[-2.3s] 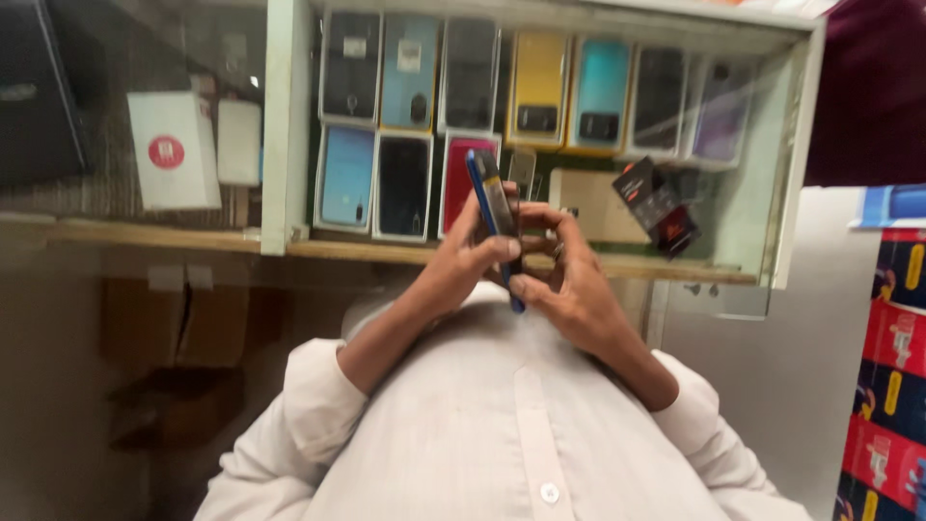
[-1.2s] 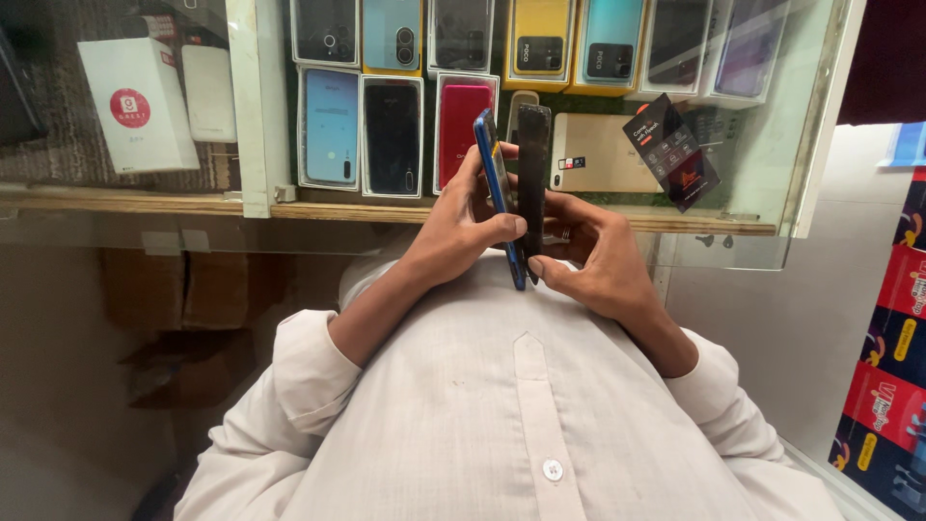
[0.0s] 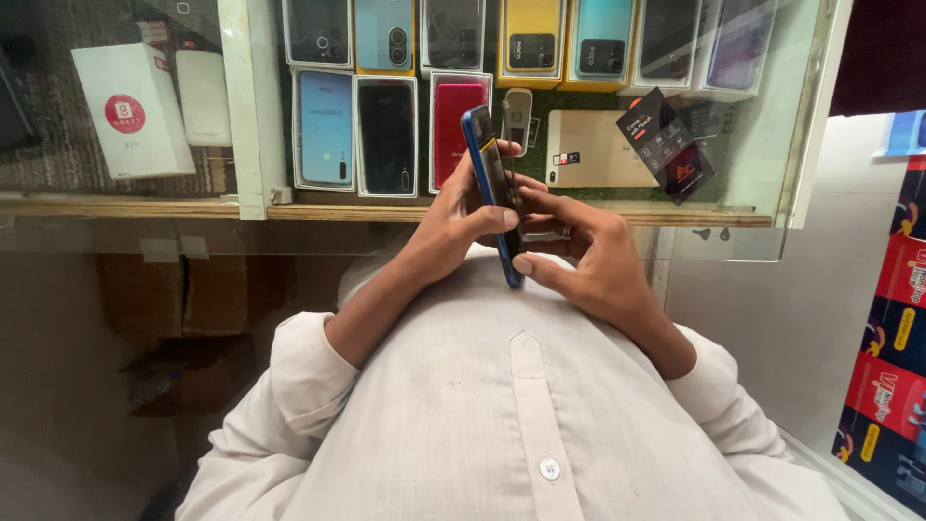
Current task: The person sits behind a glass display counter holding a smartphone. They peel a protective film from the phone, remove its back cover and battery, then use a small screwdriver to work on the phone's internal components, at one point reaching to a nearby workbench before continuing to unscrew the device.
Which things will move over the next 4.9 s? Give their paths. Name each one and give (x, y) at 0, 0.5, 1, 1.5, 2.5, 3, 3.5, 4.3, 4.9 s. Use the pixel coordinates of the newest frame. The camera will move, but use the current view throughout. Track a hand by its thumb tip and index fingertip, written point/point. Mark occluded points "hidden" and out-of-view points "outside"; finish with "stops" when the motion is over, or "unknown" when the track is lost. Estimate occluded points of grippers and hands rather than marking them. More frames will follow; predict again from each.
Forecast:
blue smartphone: (492, 197) (467, 184) (484, 203) (492, 205) (484, 202) (483, 201) (485, 196) (490, 192) (479, 191)
black phone back cover: (505, 191) (503, 184) (504, 198) (518, 191) (527, 185) (501, 191) (512, 176) stops
left hand: (505, 219)/(510, 145) (479, 211)/(509, 144) (501, 216)/(497, 143) (515, 224)/(497, 148) (504, 229)/(500, 144) (506, 222)/(501, 145) (524, 211)/(492, 142) (518, 212)/(479, 138) (507, 213)/(508, 171)
right hand: (519, 264)/(524, 183) (500, 289)/(530, 171) (526, 281)/(523, 191) (538, 276)/(523, 188) (556, 268)/(533, 189) (526, 278)/(524, 194) (536, 255)/(524, 186) (522, 244)/(518, 213) (531, 238)/(521, 218)

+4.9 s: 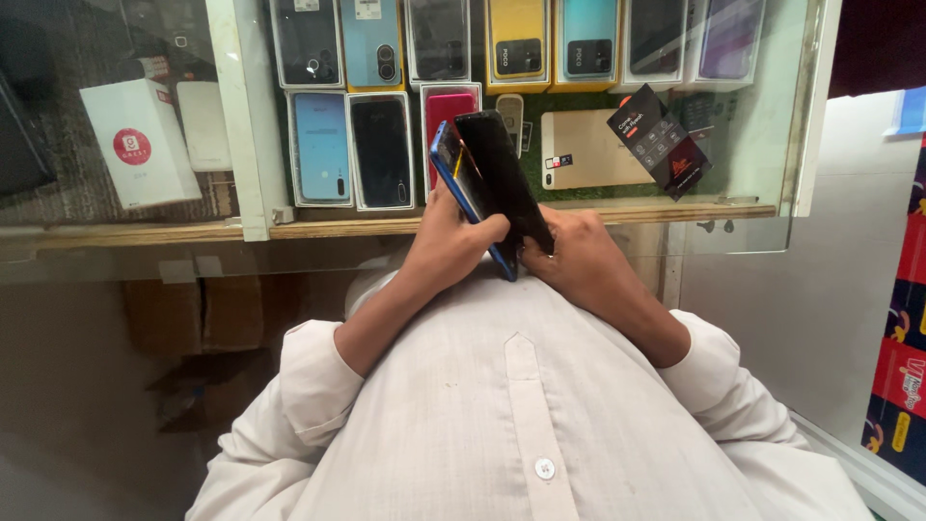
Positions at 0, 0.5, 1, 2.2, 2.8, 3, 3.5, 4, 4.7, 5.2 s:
blue smartphone: (472, 200) (465, 198) (466, 205) (459, 195) (460, 188) (460, 189) (420, 196) (416, 206) (417, 188) (435, 178)
black phone back cover: (505, 182) (519, 167) (536, 170) (565, 145) (592, 135) (604, 133) (741, 97) (620, 121) (579, 81) (564, 81)
left hand: (500, 220)/(500, 178) (486, 228)/(482, 166) (470, 232)/(488, 196) (460, 228)/(483, 143) (467, 215)/(479, 135) (468, 215)/(480, 135) (416, 221)/(441, 139) (413, 223)/(434, 143) (417, 195)/(434, 126) (436, 168)/(457, 115)
right hand: (525, 243)/(514, 224) (541, 232)/(525, 224) (560, 239)/(545, 228) (555, 211)/(542, 200) (568, 199)/(559, 196) (573, 197)/(564, 189) (688, 160)/(687, 153) (611, 175)/(632, 141) (593, 107)/(621, 69) (511, 216)/(512, 196)

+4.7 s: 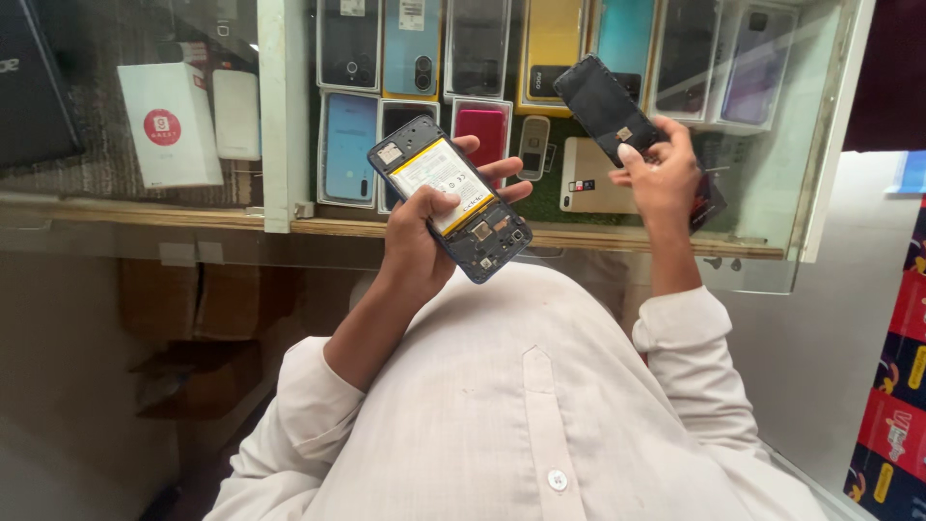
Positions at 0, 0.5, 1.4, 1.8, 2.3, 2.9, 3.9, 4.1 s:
blue smartphone: (449, 198) (467, 190) (467, 203) (447, 192) (454, 196) (458, 201) (467, 206) (469, 208)
left hand: (450, 204)/(471, 140) (473, 181)/(495, 132) (466, 190)/(490, 145) (440, 176)/(462, 136) (421, 164)/(470, 139) (399, 178)/(484, 143) (399, 167)/(494, 152) (400, 164)/(494, 158)
right hand: (620, 138)/(650, 104) (536, 235)/(539, 215) (536, 224)/(554, 221) (594, 244)/(583, 260) (610, 260)/(625, 236) (533, 237)/(540, 229) (543, 242)/(549, 238) (538, 252)/(549, 248)

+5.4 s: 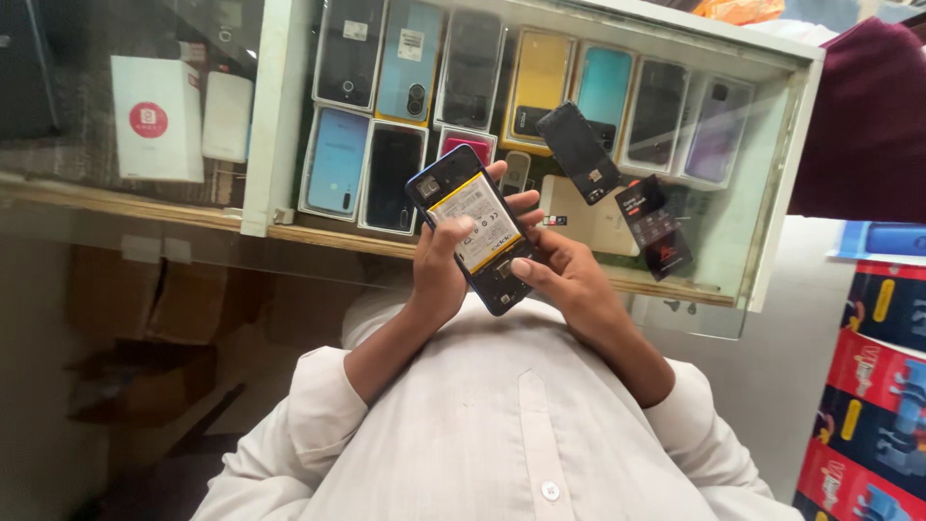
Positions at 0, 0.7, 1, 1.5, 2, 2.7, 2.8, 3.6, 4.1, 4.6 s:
blue smartphone: (472, 229) (403, 218) (406, 247) (476, 348) (536, 437) outside outside outside outside outside
left hand: (469, 225)/(496, 166) (339, 161)/(388, 157) (366, 177)/(400, 180) (470, 280)/(479, 279) (517, 324)/(542, 330) outside outside outside outside outside
right hand: (520, 263)/(504, 242) (440, 243)/(434, 236) (435, 281)/(431, 271) (504, 386)/(501, 377) (565, 478)/(556, 464) outside outside outside outside outside

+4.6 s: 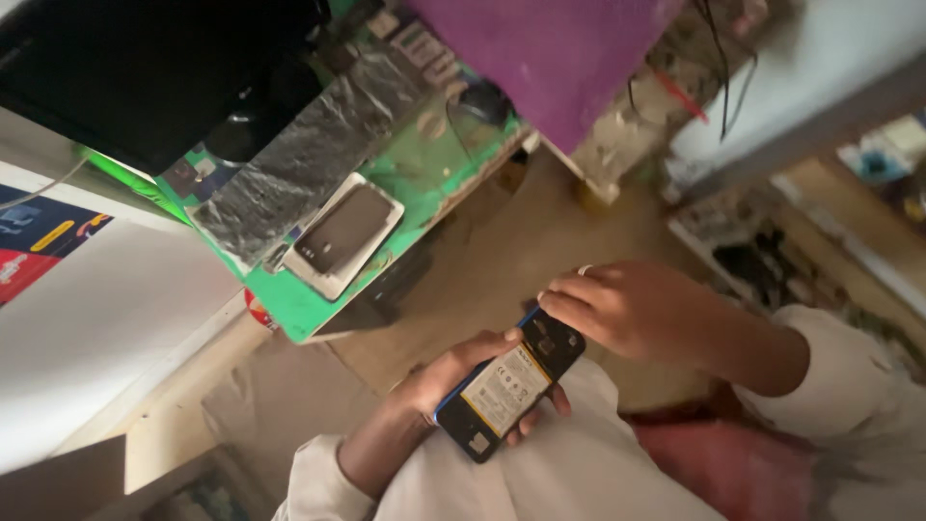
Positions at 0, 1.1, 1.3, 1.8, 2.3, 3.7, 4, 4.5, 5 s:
blue smartphone: (509, 384) (716, 233) (718, 229) (713, 223) (690, 233) (447, 434) outside outside outside
small green-handled screwdriver: hidden hidden hidden hidden hidden (510, 217) (353, 386) outside outside
left hand: (510, 327)/(562, 362) (701, 187)/(747, 206) (704, 185)/(738, 198) (697, 184)/(728, 199) (631, 207)/(677, 168) (365, 480)/(414, 368) outside outside outside
right hand: (580, 326)/(547, 298) (746, 165)/(733, 144) (738, 168)/(743, 144) (735, 141)/(732, 129) outside (539, 209)/(510, 204) (369, 376)/(347, 382) outside outside

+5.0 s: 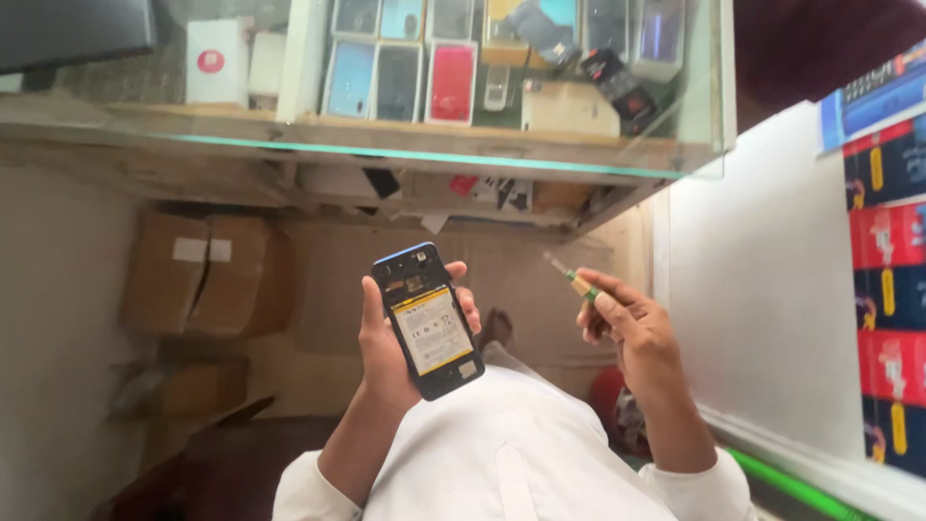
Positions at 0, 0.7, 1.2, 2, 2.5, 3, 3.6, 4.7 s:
blue smartphone: (428, 320) (461, 126) (426, 56) (450, 59) (434, 54) (451, 37) (451, 56) (451, 59)
small green-handled screwdriver: (582, 285) (581, 169) (561, 89) (542, 72) (562, 15) (586, 22) (519, 35) (489, 29)
small SIM card tray: hidden (532, 84) (532, 84) (535, 68) (534, 28) outside stops
left hand: (360, 275)/(458, 266) (411, 82)/(479, 70) (385, 8)/(452, 7) (391, 23)/(455, 7) (378, 14)/(442, 5) outside (399, 10)/(473, 12) (412, 9)/(470, 23)
right hand: (599, 298)/(581, 277) (581, 180)/(582, 163) (545, 85)/(544, 81) (521, 83)/(525, 73) (535, 14)/(546, 9) (587, 4)/(573, 11) (522, 36)/(528, 30) (494, 30)/(499, 21)

